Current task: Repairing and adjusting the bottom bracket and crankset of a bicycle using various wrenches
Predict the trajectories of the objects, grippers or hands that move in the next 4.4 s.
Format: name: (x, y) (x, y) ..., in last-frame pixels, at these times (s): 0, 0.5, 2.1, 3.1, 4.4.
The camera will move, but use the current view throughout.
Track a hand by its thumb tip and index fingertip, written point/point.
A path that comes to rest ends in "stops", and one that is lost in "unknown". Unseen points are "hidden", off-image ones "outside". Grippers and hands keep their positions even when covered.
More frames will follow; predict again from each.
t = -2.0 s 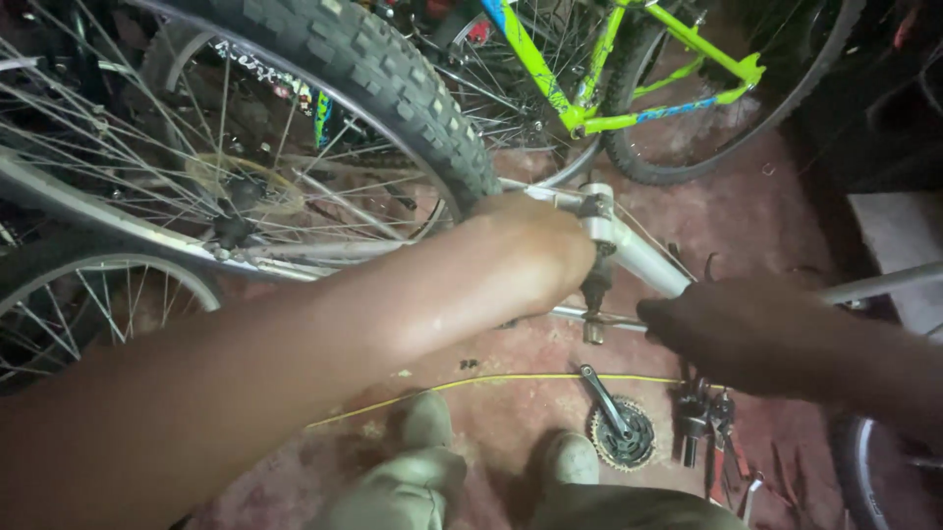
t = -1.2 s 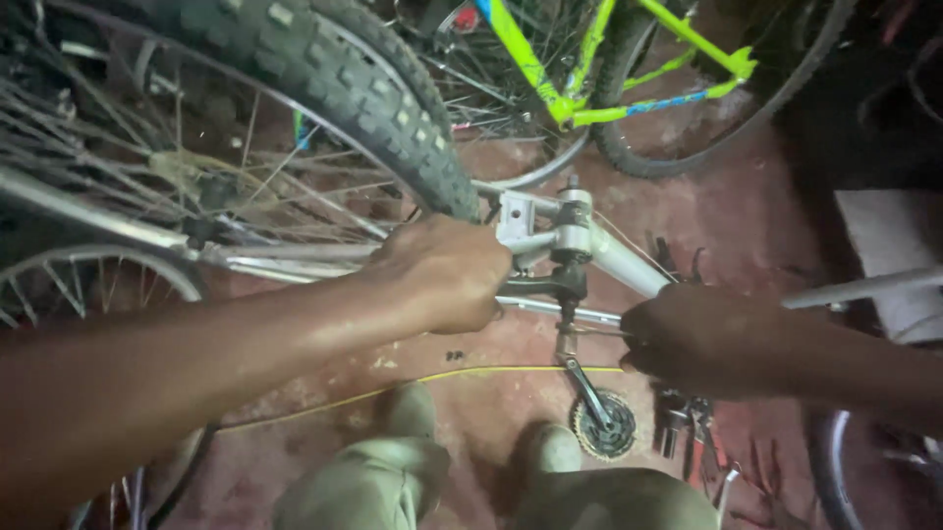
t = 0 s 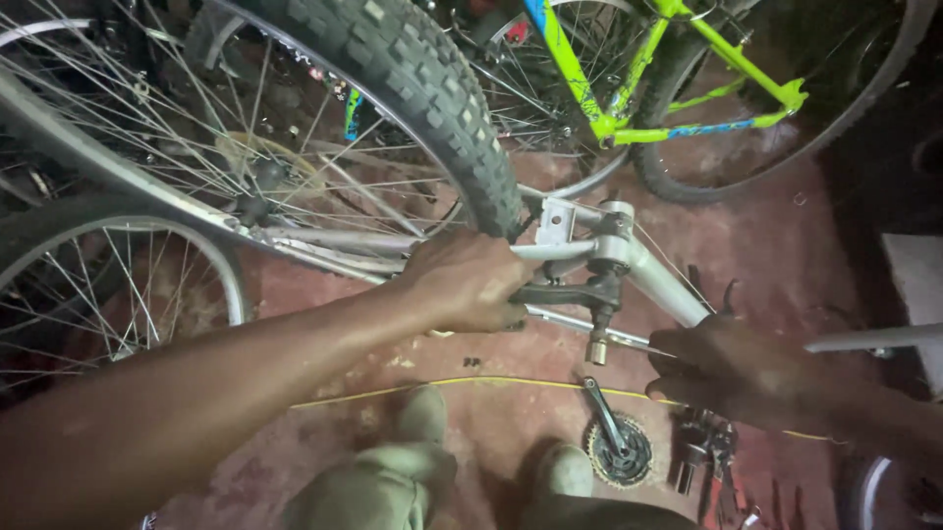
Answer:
black crank arm: (548, 296) (546, 296) (592, 327) (552, 284) (527, 288)
metal crank puller: (598, 342) (609, 341) (633, 372) (578, 332) (573, 334)
small silver wrench: (642, 347) (651, 349) (646, 369) (603, 331) (594, 332)
left hand: (506, 311)/(503, 292) (518, 314)/(516, 298) (591, 352)/(583, 340) (494, 282)/(487, 269) (506, 311)/(482, 292)
right hand: (666, 392)/(686, 389) (667, 398)/(691, 399) (591, 376)/(611, 385) (645, 352)/(655, 355) (588, 350)/(591, 367)

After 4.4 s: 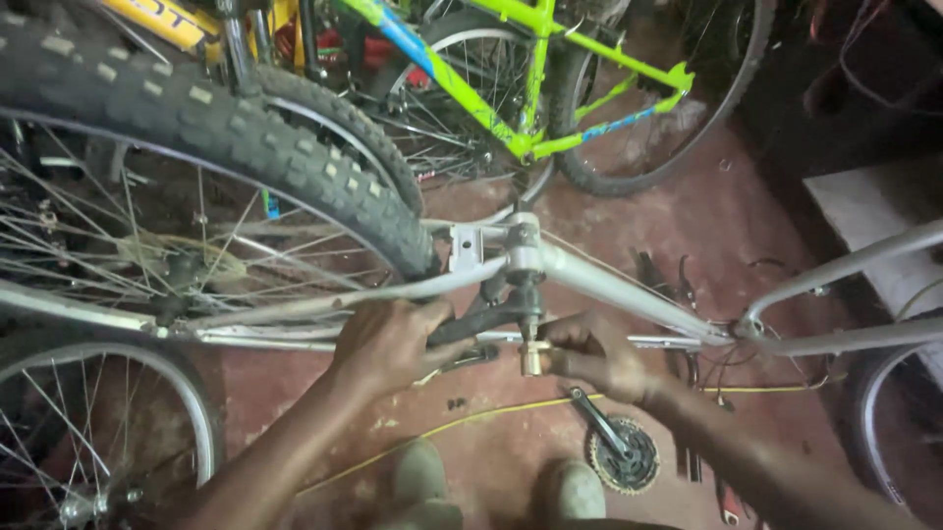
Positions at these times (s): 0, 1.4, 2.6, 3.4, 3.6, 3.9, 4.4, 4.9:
black crank arm: (474, 322) (467, 326) (477, 329) (491, 331) (491, 334) (476, 329) (489, 329) (491, 326)
metal crank puller: (530, 350) (525, 358) (536, 362) (550, 362) (547, 364) (534, 360) (544, 368) (540, 367)
small silver wrench: (545, 346) (542, 347) (551, 359) (562, 360) (546, 360) (571, 364) (558, 366) (535, 390)
left hand: (460, 349)/(435, 336) (431, 341)/(414, 338) (428, 332)/(429, 343) (470, 345)/(454, 343) (475, 352)/(456, 354) (449, 347)/(436, 349) (439, 335)/(441, 324) (435, 322)/(459, 313)
right hand: (543, 364)/(551, 378) (551, 366)/(546, 350) (566, 378)/(560, 372) (549, 377)/(547, 371) (508, 380)/(507, 382) (558, 375)/(555, 364) (594, 382)/(577, 371) (574, 364)/(578, 372)

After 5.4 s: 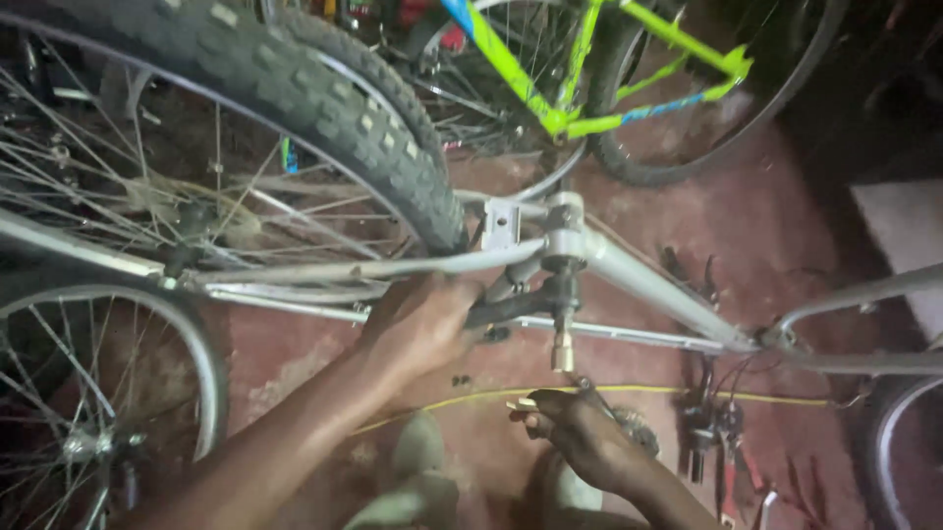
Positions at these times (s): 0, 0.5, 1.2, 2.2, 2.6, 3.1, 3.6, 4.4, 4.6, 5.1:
black crank arm: (504, 311) (495, 320) (502, 329) (504, 332) (496, 350) (483, 354) (498, 378) (511, 372) (503, 368) (502, 386)
metal crank puller: (563, 344) (547, 355) (556, 371) (556, 367) (538, 384) (528, 367) (539, 342) (545, 338) (541, 327) (543, 345)
small silver wrench: (523, 403) (568, 348) (562, 363) (610, 346) (577, 351) (569, 334) (564, 361) (577, 338) (585, 345) (574, 349)
left hand: (478, 325)/(479, 312) (485, 357)/(481, 304) (510, 359)/(499, 339) (504, 359)/(496, 342) (507, 390)/(503, 379) (472, 384)/(469, 367) (499, 409)/(491, 383) (515, 406)/(502, 396) (511, 397)/(495, 363) (521, 410)/(504, 401)
right hand: (532, 420)/(523, 419) (580, 366)/(573, 379) (584, 386)/(581, 378) (576, 335)/(566, 329) (552, 351)/(537, 356) (565, 348)/(561, 355) (552, 355)/(552, 339) (551, 343)/(549, 344) (551, 334)/(558, 324) (553, 342)/(551, 347)

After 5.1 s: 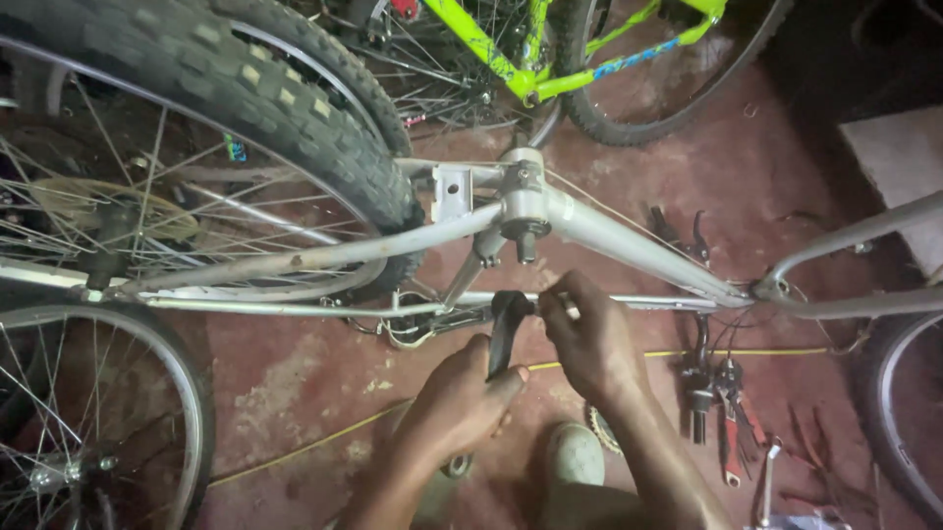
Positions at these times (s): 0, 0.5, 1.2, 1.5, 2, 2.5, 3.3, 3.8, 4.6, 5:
black crank arm: (498, 353) (486, 352) (491, 345) (493, 338) (487, 331) (476, 343) (481, 316) stops
metal crank puller: (538, 308) (515, 300) (520, 303) (524, 302) (515, 295) (516, 302) (511, 303) (512, 303) (507, 300) (506, 297)
small silver wrench: (570, 309) (548, 311) (564, 312) (568, 310) (557, 311) (558, 318) (565, 326) (564, 311) (547, 316) (548, 316)
left hand: (519, 376)/(501, 369) (511, 363)/(510, 362) (501, 361)/(486, 343) (501, 359)/(485, 338) (506, 356)/(482, 344) (506, 338)/(486, 349) (495, 330)/(476, 303) (495, 334)/(466, 296) (491, 329)/(469, 307) (489, 327)/(464, 304)
right hand: (548, 303)/(546, 309) (528, 317)/(518, 298) (529, 310)/(533, 305) (528, 304)/(537, 305) (531, 313)/(525, 302) (507, 315)/(515, 294) (515, 313)/(517, 304) (528, 299)/(523, 305) (515, 310)/(515, 284) (518, 308)/(514, 285)

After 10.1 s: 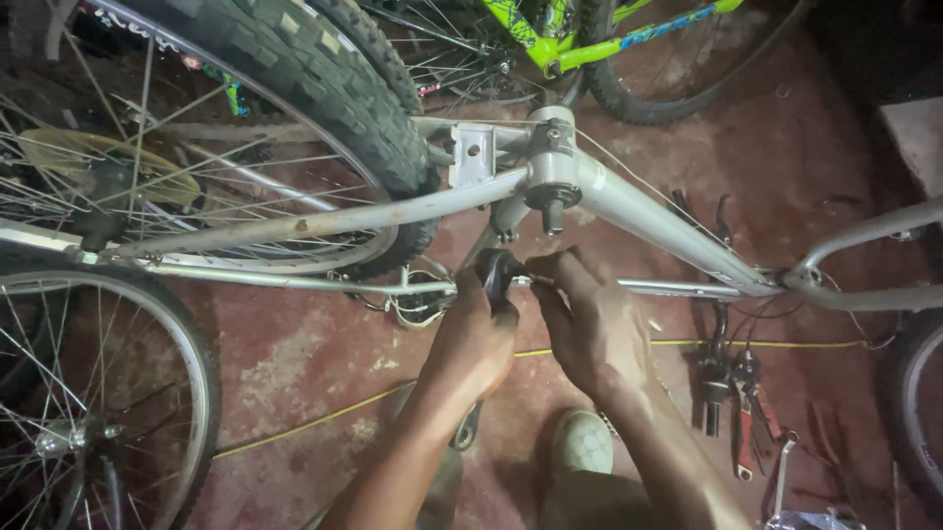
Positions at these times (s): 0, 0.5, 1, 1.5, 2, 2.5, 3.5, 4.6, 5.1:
black crank arm: (495, 290) (496, 283) (490, 291) (491, 291) (486, 289) (480, 281) stops
left hand: (504, 303)/(487, 277) (506, 304)/(487, 270) (517, 312)/(484, 274) (506, 304)/(472, 271) (505, 302)/(468, 267) (503, 298)/(465, 260) (491, 300)/(464, 257) (499, 296)/(469, 260) (497, 297)/(471, 263)
right hand: (530, 287)/(533, 268) (538, 270)/(555, 252) (542, 269)/(537, 255) (540, 269)/(547, 252) (527, 276)/(527, 262) (529, 281)/(532, 267) (527, 281)/(534, 268) (524, 275)/(520, 267) (529, 280)/(523, 273)

